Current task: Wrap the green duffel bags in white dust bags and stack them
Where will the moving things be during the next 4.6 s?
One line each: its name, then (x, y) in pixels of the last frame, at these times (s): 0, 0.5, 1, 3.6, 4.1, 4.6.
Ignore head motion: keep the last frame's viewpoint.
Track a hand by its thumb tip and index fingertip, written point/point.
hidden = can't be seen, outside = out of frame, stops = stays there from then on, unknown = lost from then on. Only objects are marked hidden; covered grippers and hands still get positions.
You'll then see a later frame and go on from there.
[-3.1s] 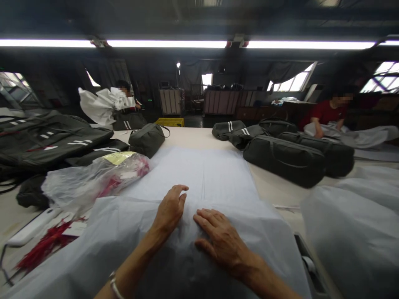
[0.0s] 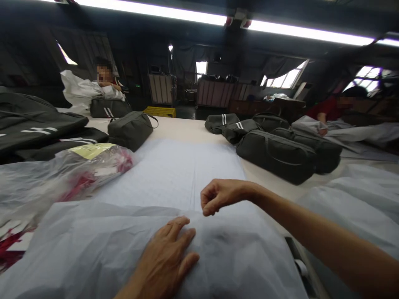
green duffel bag in white dust bag: (171, 253) (173, 230) (172, 234) (22, 284) (54, 288) outside
piece of clear tape: (202, 212) (188, 219) (189, 218) hidden hidden hidden
right hand: (208, 219)/(211, 215) (190, 227)/(193, 217) (195, 210)/(191, 203) (64, 219)/(62, 216) (68, 221)/(68, 217) (92, 219)/(111, 220)

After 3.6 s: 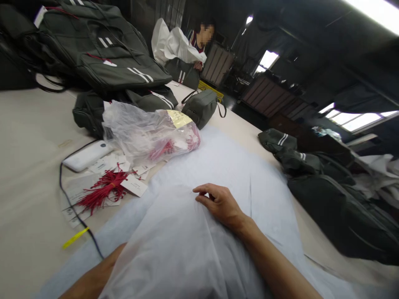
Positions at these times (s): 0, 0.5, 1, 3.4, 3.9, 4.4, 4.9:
green duffel bag in white dust bag: (184, 249) (228, 281) outside hidden (238, 275) (254, 290) (236, 260)
piece of clear tape: hidden hidden hidden hidden hidden outside (249, 227)
right hand: (197, 197)/(192, 191) (195, 198)/(192, 193) (243, 224)/(249, 228) outside unknown

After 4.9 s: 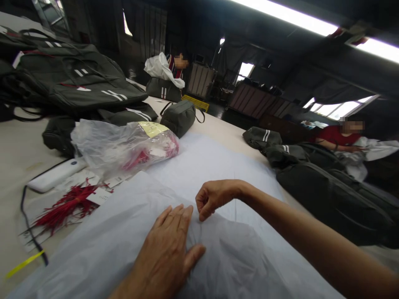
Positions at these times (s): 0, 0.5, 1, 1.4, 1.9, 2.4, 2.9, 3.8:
green duffel bag in white dust bag: (181, 253) (179, 240) (183, 238) stops
piece of clear tape: (200, 218) (199, 209) (195, 209) hidden hidden hidden hidden hidden
left hand: (201, 240)/(193, 209) (198, 243)/(192, 211) (196, 246)/(190, 212) (196, 247)/(191, 209) (194, 247)/(192, 209) (195, 252)/(197, 221) (198, 257)/(193, 226) (196, 250)/(194, 221)
right hand: (202, 227)/(206, 217) (202, 212)/(201, 210) (218, 208)/(190, 204) (243, 206)/(203, 194) (217, 214)/(198, 203) (216, 216)/(198, 206) (212, 212)/(199, 214) (193, 208)/(185, 199)

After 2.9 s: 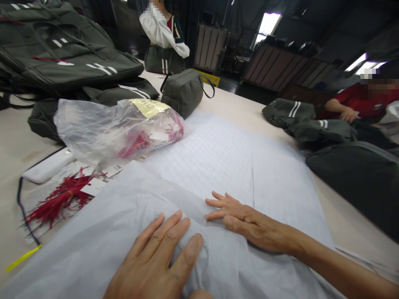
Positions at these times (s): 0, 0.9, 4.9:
left hand: (203, 294)/(197, 241) (200, 284)/(198, 237) unknown
right hand: (225, 221)/(207, 219) (197, 212)/(189, 195) unknown

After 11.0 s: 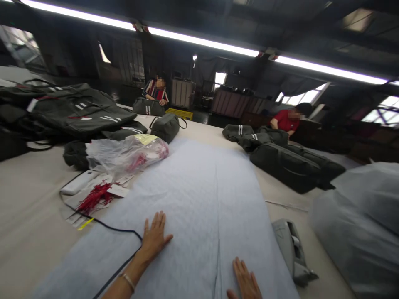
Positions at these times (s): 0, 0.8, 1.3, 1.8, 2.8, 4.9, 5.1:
empty white dust bag: (190, 216) (188, 225) (186, 213) (200, 188) (205, 181) (200, 186) (202, 185)
left hand: (169, 234)/(166, 217) (155, 236)/(157, 221) (155, 231)/(155, 233) (181, 201)/(180, 190) (195, 173)/(193, 175) unknown
right hand: (232, 293)/(228, 263) (235, 281)/(233, 279) (227, 298)/outside (243, 196)/(245, 195) (253, 203)/(254, 207) (213, 182)/(213, 188) (219, 183)/(220, 181)

